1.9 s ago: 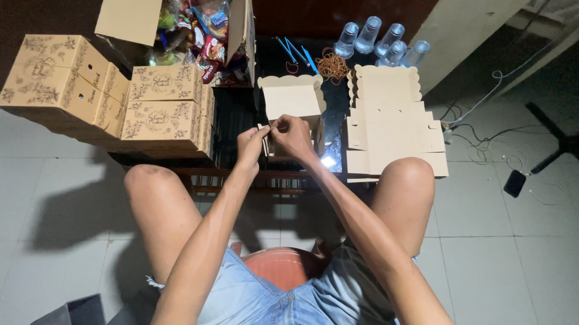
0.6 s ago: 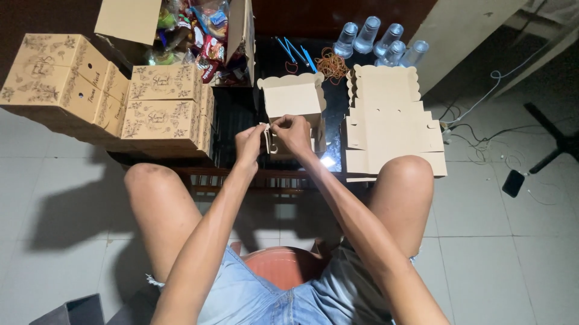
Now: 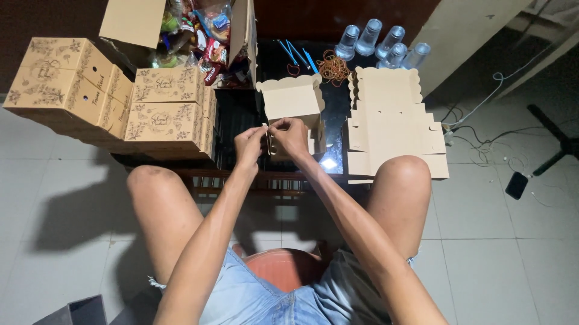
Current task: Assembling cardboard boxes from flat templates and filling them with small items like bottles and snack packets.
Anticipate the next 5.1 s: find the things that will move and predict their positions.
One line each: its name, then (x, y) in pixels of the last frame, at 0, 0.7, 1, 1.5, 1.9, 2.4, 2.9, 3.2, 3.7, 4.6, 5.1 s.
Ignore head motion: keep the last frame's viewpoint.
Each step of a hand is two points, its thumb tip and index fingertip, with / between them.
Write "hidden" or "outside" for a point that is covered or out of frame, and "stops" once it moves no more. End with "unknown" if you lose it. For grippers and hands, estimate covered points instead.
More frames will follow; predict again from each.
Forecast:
left hand: (268, 127)/(269, 128) (267, 128)/(268, 129) (266, 128)/(267, 129) (267, 128)/(267, 129) (268, 127)/(268, 129) (270, 128)/(268, 129) (266, 127)/(265, 130) (276, 132)/(264, 125) (263, 132)/(260, 126) (261, 131)/(261, 127) (297, 137)/(290, 128)
right hand: (270, 129)/(269, 128) (270, 130)/(268, 128) (271, 129)/(269, 128) (273, 128)/(271, 128) (273, 131)/(272, 129) (269, 130)/(267, 128) (264, 142)/(267, 145) (277, 142)/(279, 138) (309, 133)/(321, 117) (318, 137)/(324, 127) (308, 135)/(313, 137)

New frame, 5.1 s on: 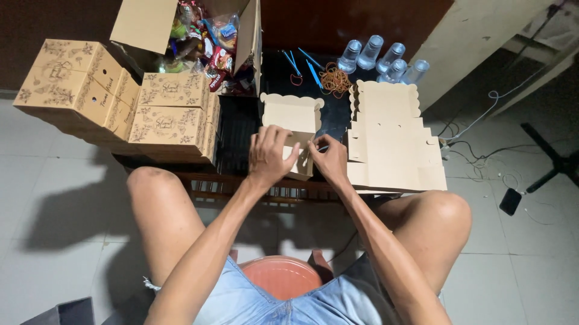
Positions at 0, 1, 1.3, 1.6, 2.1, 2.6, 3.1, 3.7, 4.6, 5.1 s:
open kraft cardboard box with scalloped lid: (290, 135) (286, 136) (282, 137) (276, 137) (272, 137) stops
left hand: (297, 145)/(290, 136) (296, 170)/(298, 165) (294, 164)/(295, 159) (295, 162)/(297, 158) (297, 157)/(296, 156) (293, 152)/(293, 154) (297, 151)/(294, 152) stops
right hand: (308, 144)/(312, 146) (319, 143)/(317, 144) (314, 150)/(313, 147) (305, 153)/(306, 149) (299, 150)/(297, 148) (299, 150)/(298, 148) (298, 151)/(297, 148) (296, 150)/(294, 146) (296, 152)/(294, 149) (300, 151)/(299, 146)

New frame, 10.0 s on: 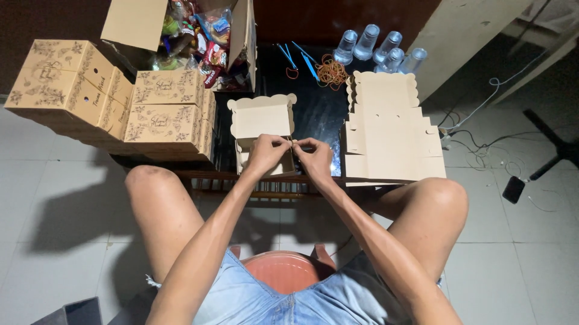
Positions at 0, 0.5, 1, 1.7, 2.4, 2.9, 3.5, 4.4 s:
open kraft cardboard box with scalloped lid: (263, 137) (262, 136) (264, 136) (266, 136) (268, 138) (271, 140) (279, 141) (293, 144)
left hand: (290, 144)/(291, 144) (290, 144)/(290, 144) (289, 146)/(292, 144) (291, 147)/(294, 147) (287, 149)/(297, 146) (256, 119)/(256, 110) (272, 119)/(246, 120) (260, 128)/(261, 102)
right hand: (293, 145)/(294, 141) (291, 145)/(293, 141) (293, 145)/(297, 143) (294, 145)/(296, 143) (290, 140)/(295, 144) (296, 143)/(299, 148) (309, 143)/(308, 144) (282, 144)/(276, 112)

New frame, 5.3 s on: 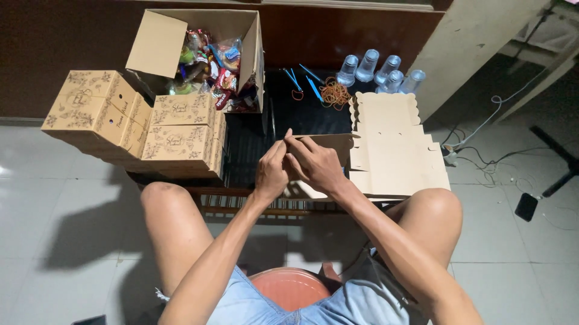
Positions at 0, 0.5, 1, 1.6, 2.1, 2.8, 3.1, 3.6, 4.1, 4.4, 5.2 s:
left hand: (289, 154)/(295, 135) (292, 159)/(301, 143) (292, 151)/(295, 145) stops
right hand: (289, 155)/(284, 137) (300, 147)/(297, 145) (303, 149)/(300, 143) (298, 146)/(298, 143) (293, 148)/(292, 145) (294, 149)/(291, 145) (295, 149)/(293, 145) stops

